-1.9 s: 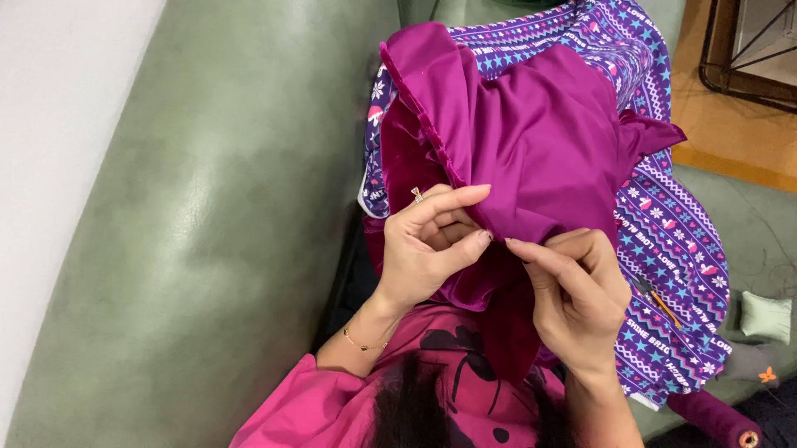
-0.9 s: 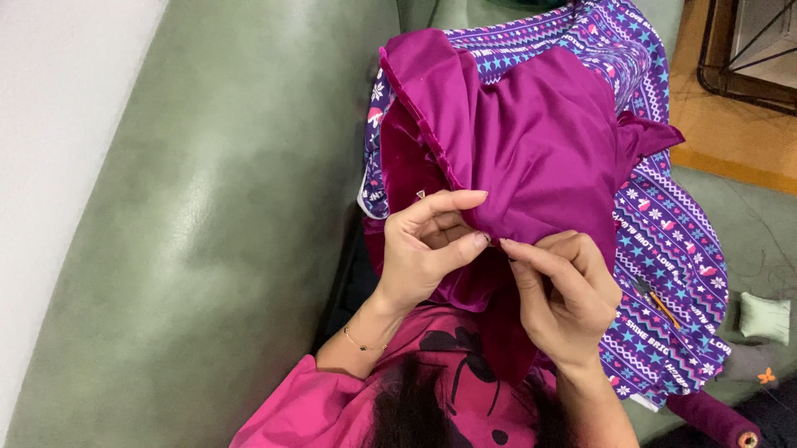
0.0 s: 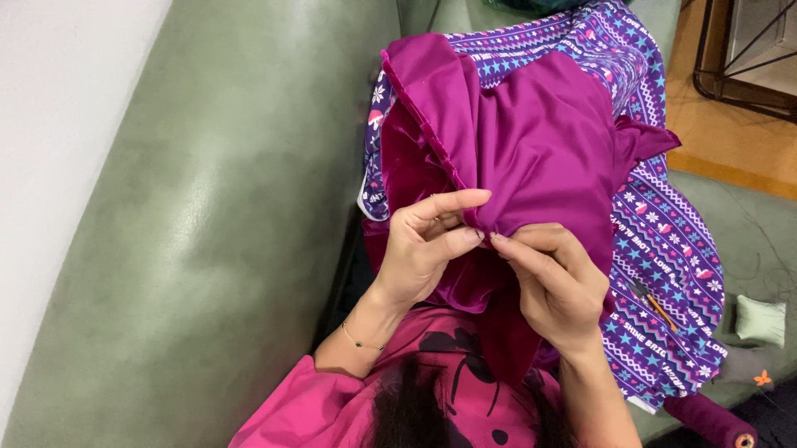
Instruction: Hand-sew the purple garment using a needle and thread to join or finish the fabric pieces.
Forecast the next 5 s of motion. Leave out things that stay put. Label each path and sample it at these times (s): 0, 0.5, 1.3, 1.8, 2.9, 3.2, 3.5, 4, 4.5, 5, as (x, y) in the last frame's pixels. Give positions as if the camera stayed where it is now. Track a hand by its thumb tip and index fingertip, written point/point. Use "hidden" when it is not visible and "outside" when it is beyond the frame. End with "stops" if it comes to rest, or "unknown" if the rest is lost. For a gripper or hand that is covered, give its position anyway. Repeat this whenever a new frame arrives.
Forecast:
purple satin and velvet garment: (517, 172) (516, 170) (527, 182) (530, 182) (533, 182) (535, 182) (524, 181) (517, 183) (520, 180) (514, 180)
sewing needle with thread: (488, 234) (504, 223) (585, 211) hidden hidden hidden hidden hidden hidden (503, 231)
left hand: (481, 235)/(480, 194) (501, 228)/(504, 196) (527, 243)/(518, 191) (527, 236)/(514, 183) (478, 192)/(474, 106) (451, 113)/(421, 39) (440, 157)/(418, 107) (484, 222)/(491, 177) (482, 234)/(472, 182) (485, 241)/(476, 184)
right hand: (507, 242)/(496, 239) (509, 215)/(516, 217) (600, 205)/(606, 207) (778, 345)/(780, 341) (608, 285)/(613, 292) (645, 280)/(653, 286) (600, 270)/(609, 269) (611, 297)/(621, 294) (541, 263)/(538, 266) (513, 249)/(517, 231)

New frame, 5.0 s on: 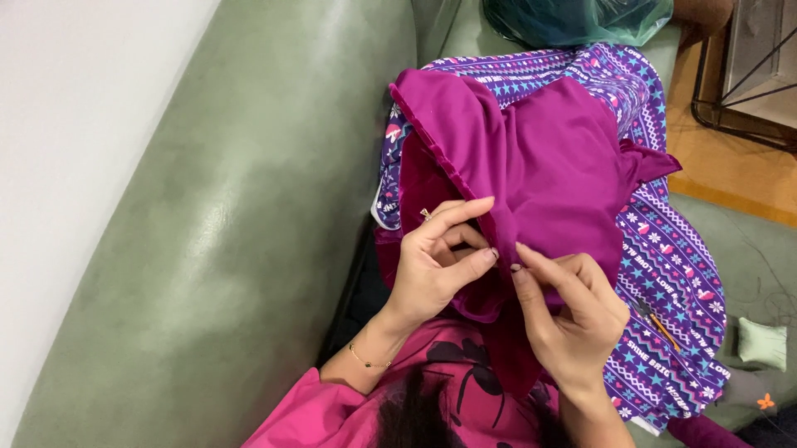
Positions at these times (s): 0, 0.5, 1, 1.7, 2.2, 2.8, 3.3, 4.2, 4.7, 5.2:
purple satin and velvet garment: (523, 199) (520, 199) (520, 199) (520, 197) (519, 199) (511, 186) (516, 193) (522, 200) stops
sewing needle with thread: (512, 246) (492, 220) (495, 221) (487, 233) (516, 231) hidden hidden hidden (494, 252) (488, 253)
left hand: (495, 256)/(487, 202) (492, 257)/(482, 196) (491, 253)/(481, 196) (492, 245)/(480, 195) (485, 249)/(474, 184) (486, 277)/(504, 197) (488, 284)/(504, 194) (486, 267)/(482, 224) (478, 254)/(477, 223) (477, 253)/(472, 226)
right hand: (522, 264)/(526, 247) (504, 244)/(505, 228) (515, 241)/(511, 230) (505, 241)/(499, 232) (542, 257)/(528, 253) (504, 231)/(484, 225) (516, 253)/(491, 234) (553, 265)/(596, 278) (507, 268)/(511, 255) (507, 274)/(500, 257)

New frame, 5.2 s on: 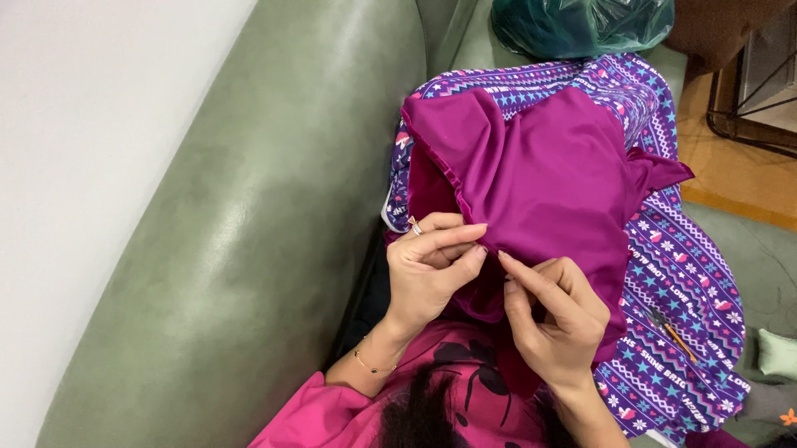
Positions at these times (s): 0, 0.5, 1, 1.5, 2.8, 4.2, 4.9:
purple satin and velvet garment: (533, 203) (532, 204) (530, 205) (532, 204) (532, 202) (532, 202) (520, 188)
sewing needle with thread: (494, 251) (493, 253) (493, 255) (493, 256) (492, 250) (485, 241) (518, 209)
left hand: (484, 252)/(479, 226) (485, 254)/(482, 221) (486, 259)/(484, 222) (487, 259)/(482, 222) (483, 249)/(477, 219) (487, 244)/(486, 206) (507, 273)/(504, 218)
right hand: (513, 272)/(506, 255) (507, 269)/(503, 254) (508, 266)/(506, 257) (498, 269)/(504, 257) (501, 264)/(503, 254) (498, 249)/(494, 249) (528, 193)/(530, 204)

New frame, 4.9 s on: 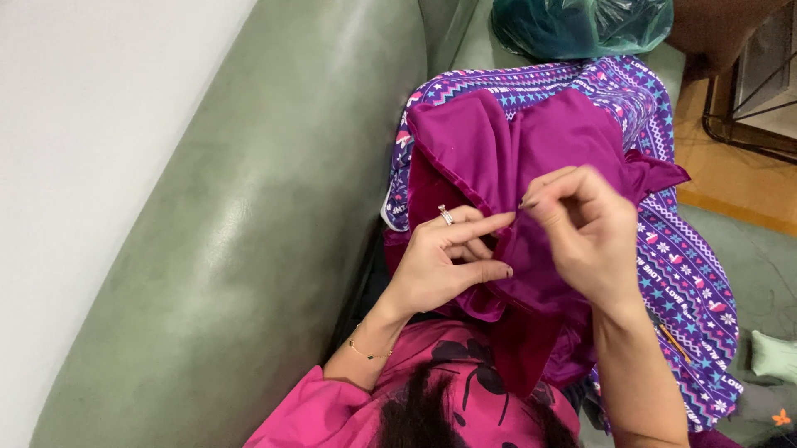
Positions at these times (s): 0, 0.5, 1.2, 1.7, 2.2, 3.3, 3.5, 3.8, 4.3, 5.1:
purple satin and velvet garment: (523, 187) (531, 200) (537, 202) (536, 200) stops
sewing needle with thread: (522, 207) hidden hidden (486, 243) hidden (463, 244) (464, 243) (465, 245) stops
left hand: (509, 271)/(507, 217) (518, 279)/(511, 209) (526, 274)/(486, 172) (467, 236)/(449, 178) (456, 233)/(452, 209) (456, 241)/(452, 211) (459, 242)/(453, 211) (460, 245)/(456, 215) (463, 249)/(456, 213) (459, 239)/(456, 207)
right hand: (531, 191)/(534, 202) (603, 181)/(608, 181) (594, 270)/(609, 277) (496, 258)/(499, 245) (577, 256)/(578, 264) (485, 255)/(477, 246) (476, 258)/(476, 245) (479, 257)/(478, 246) (475, 258)/(481, 248) (483, 254)/(483, 246)

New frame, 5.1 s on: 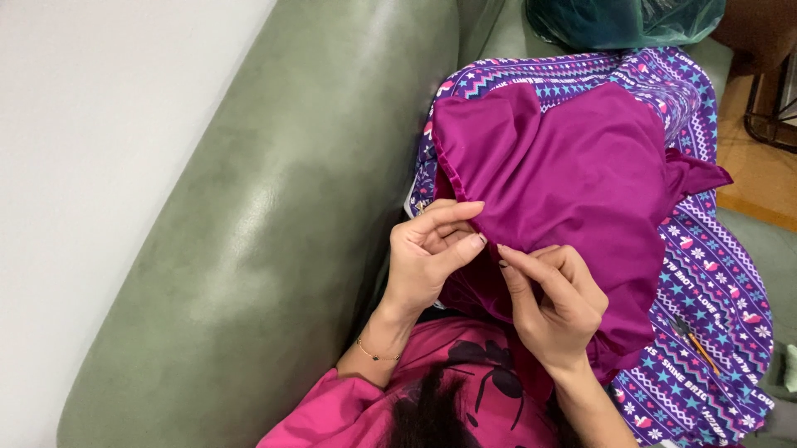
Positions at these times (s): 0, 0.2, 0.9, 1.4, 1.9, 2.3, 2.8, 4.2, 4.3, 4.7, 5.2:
purple satin and velvet garment: (563, 199) (564, 199) (564, 199) (564, 200) (566, 199) (567, 199) (565, 201) (544, 213) (547, 213) (554, 209) (564, 201)
sewing needle with thread: (493, 245) (493, 245) (496, 252) (496, 251) (497, 252) (499, 252) (503, 233) hidden hidden hidden (519, 241)
left hand: (481, 240)/(479, 206) (484, 242)/(479, 208) (488, 252)/(484, 210) (491, 252)/(483, 212) (491, 254)/(483, 214) (495, 253)/(486, 211) (504, 241)/(506, 211) (528, 287)/(526, 191) (528, 285)/(524, 188) (507, 229)/(510, 190) (502, 239)/(506, 209)
right hand: (505, 258)/(507, 249) (506, 257)/(507, 249) (505, 259)/(509, 251) (504, 261)/(510, 252) (500, 263)/(510, 252) (506, 251)/(513, 254) (517, 239)/(510, 236) (584, 157)/(611, 145) (590, 158)/(619, 148) (603, 172)/(618, 179) (529, 261)/(535, 243)

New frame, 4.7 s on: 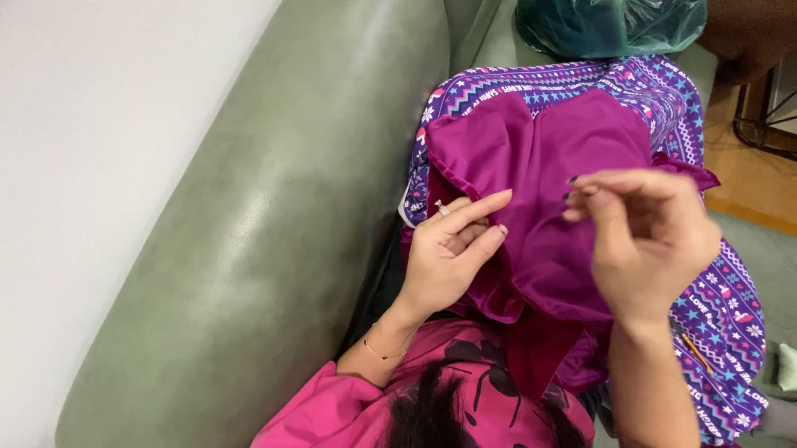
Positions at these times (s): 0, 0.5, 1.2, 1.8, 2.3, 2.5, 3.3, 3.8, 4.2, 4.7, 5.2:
sewing needle with thread: hidden (515, 243) (506, 247) (505, 250) (504, 251) (507, 255) (501, 244) (497, 246) (500, 250) stops
left hand: (503, 231)/(505, 194) (498, 241)/(502, 212) (498, 246)/(496, 213) (500, 251)/(496, 216) (500, 254)/(494, 215) (503, 257)/(500, 214) (489, 243)/(485, 209) (489, 245)/(486, 210) (492, 248)/(490, 208) (491, 249)/(491, 212) (494, 254)/(490, 210)
right hand: (593, 175)/(607, 182) (525, 262)/(530, 245) (522, 263)/(519, 249) (514, 264)/(516, 252) (507, 265)/(517, 254) (517, 260)/(520, 255) (523, 264)/(515, 248) (512, 271)/(509, 251) (528, 271)/(512, 253) (512, 270)/(509, 254) (512, 269)/(513, 256)

